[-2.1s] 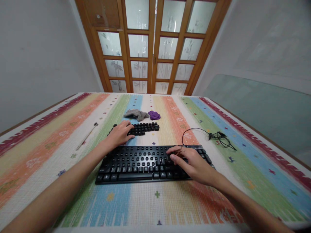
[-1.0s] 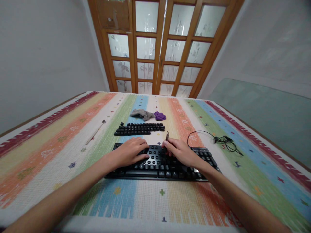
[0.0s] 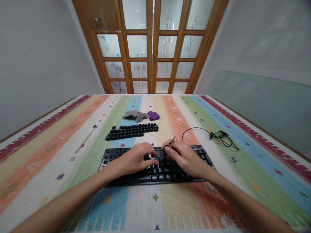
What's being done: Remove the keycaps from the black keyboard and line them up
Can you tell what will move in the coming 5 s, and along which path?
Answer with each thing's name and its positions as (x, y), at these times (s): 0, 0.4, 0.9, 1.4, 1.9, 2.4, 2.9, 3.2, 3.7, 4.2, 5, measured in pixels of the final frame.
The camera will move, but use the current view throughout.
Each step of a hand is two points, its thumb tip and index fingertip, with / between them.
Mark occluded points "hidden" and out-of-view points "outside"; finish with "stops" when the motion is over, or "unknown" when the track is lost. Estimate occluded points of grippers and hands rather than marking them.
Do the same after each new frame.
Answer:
metal keycap puller: (171, 143) (174, 140) (176, 141) (178, 142) (183, 157) (160, 147) (170, 139) (175, 139) (180, 143) (181, 143) (181, 148)
small black keycap: (152, 156) (150, 142) (144, 133) (145, 133) hidden hidden hidden hidden hidden hidden hidden
small black keycap: hidden hidden hidden hidden hidden (158, 162) (165, 146) (166, 147) (160, 150) (156, 146) (150, 133)
left hand: (160, 163)/(157, 161) (151, 144)/(149, 144) (145, 135)/(144, 136) (145, 134)/(144, 134) (150, 147)/(150, 145) (151, 162)/(154, 157) (161, 166)/(162, 150) (165, 162)/(164, 150) (161, 153)/(163, 150) (156, 148)/(156, 147) (150, 135)/(150, 134)
right hand: (165, 148)/(163, 154) (167, 143)/(166, 149) (169, 144)/(167, 150) (171, 146)/(168, 151) (174, 160)/(169, 159) (157, 153)/(160, 160) (163, 140)/(164, 146) (167, 143)/(165, 149) (169, 146)/(167, 147) (172, 144)/(170, 146) (171, 148)/(168, 150)

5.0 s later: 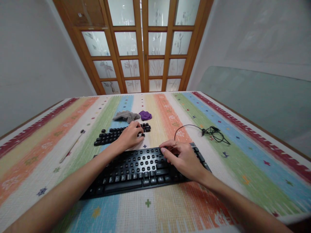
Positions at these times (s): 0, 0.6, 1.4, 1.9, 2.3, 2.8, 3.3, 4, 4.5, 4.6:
metal keycap puller: (173, 149) (173, 149) (175, 146) (172, 160) (168, 163) (166, 165) (166, 166) (161, 159) (153, 137) (152, 135)
wide black Enter keycap: (162, 166) (162, 166) (162, 166) (162, 166) (162, 166) (162, 166) (162, 166) (154, 157) (147, 135) (147, 135)
left hand: (142, 137)/(142, 136) (141, 136)/(142, 137) (140, 135)/(140, 135) (156, 169)/(156, 165) (160, 170)/(158, 169) (160, 167)/(158, 170) (160, 168)/(159, 169) (153, 160)/(152, 159) (117, 145)/(117, 146) (111, 146)/(112, 147)
right hand: (162, 150)/(159, 152) (162, 150)/(159, 152) (166, 146)/(164, 151) (167, 162)/(169, 165) (167, 168)/(168, 169) (169, 166)/(169, 166) (168, 167)/(168, 165) (162, 159)/(159, 156) (155, 137)/(152, 136) (154, 136)/(152, 135)

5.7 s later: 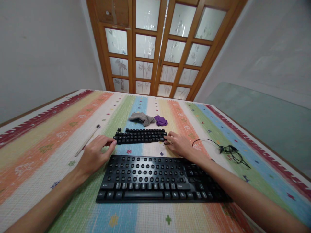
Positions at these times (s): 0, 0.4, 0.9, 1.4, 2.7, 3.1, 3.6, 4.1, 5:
left hand: (115, 143)/(114, 145) (113, 141)/(112, 141) (112, 144)/(110, 137) (113, 144)/(109, 136) (118, 144)/(120, 139) (122, 144)/(126, 142) stops

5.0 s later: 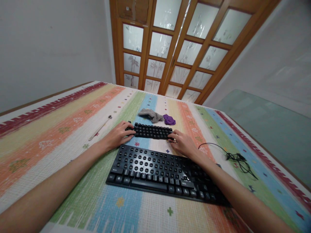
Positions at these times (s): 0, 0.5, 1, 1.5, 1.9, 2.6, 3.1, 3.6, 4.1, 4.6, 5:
metal keycap puller: (172, 141) (172, 141) (172, 141) (172, 141) (172, 141) (172, 142) (173, 141) (176, 150) (164, 154) (145, 162) (129, 168)
left hand: (133, 135)/(136, 135) (133, 136)/(136, 134) (133, 135)/(136, 134) (133, 136)/(136, 134) (133, 136)/(136, 134) (133, 135)/(135, 134) (133, 135)/(135, 134) (132, 135)/(135, 132) (125, 135)/(128, 131) (112, 148)/(117, 144) (114, 171)/(116, 171)
right hand: (172, 141)/(168, 138) (173, 142)/(169, 138) (173, 142)/(169, 138) (173, 142)/(169, 138) (173, 142)/(169, 138) (173, 142)/(169, 138) (174, 141)/(170, 138) (170, 146)/(166, 139) (175, 222)/(168, 221) unknown

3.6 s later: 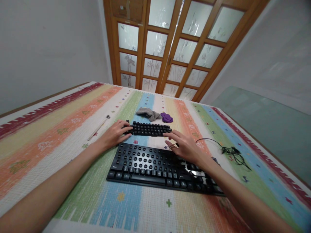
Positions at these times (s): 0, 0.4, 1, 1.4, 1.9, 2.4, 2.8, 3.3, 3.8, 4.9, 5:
metal keycap puller: (173, 146) (162, 151) (144, 158) (128, 164) (124, 160) (118, 165) (118, 166) (118, 167) (117, 168) (119, 165) (119, 165)
left hand: (130, 134)/(133, 130) (123, 134)/(126, 130) (111, 146)/(116, 142) (114, 168)/(116, 168) (115, 170)/(113, 169) (113, 169)/(112, 171) (112, 168)/(113, 170) (111, 167)/(112, 170) (112, 167)/(113, 169) (116, 169)/(111, 169) (115, 168)/(111, 169)
right hand: (168, 142)/(163, 136) (171, 207)/(164, 206) unknown

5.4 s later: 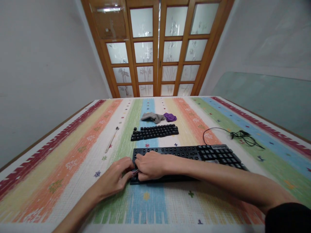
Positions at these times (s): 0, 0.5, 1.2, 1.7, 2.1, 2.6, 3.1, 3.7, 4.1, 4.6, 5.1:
metal keycap puller: (136, 172) (140, 150) (145, 142) (138, 141) (142, 129) (154, 132) (149, 148) (156, 154) (155, 154) (143, 144) (148, 140)
wide black Shift keycap: (134, 172) (134, 151) (137, 146) (135, 142) stops
small black keycap: hidden hidden hidden hidden hidden hidden hidden (148, 170) (148, 170) (142, 159) (143, 153)
left hand: (134, 170)/(132, 174) (130, 154)/(131, 153) (134, 148)/(134, 144) (134, 146)/(134, 146) (133, 144)/(132, 144) (135, 144)/(131, 143) (136, 143)/(131, 144) (132, 144)/(129, 151) (136, 149)/(131, 160) (137, 151)/(132, 161) (141, 159)/(140, 158)
right hand: (137, 177)/(140, 168) (139, 157)/(141, 152) (145, 145)/(148, 148) (139, 143)/(143, 145) (142, 131)/(145, 138) (150, 139)/(154, 141) (145, 155)/(146, 156) (147, 165)/(152, 164) (144, 164)/(149, 165) (137, 151)/(143, 157) (143, 145)/(146, 151)

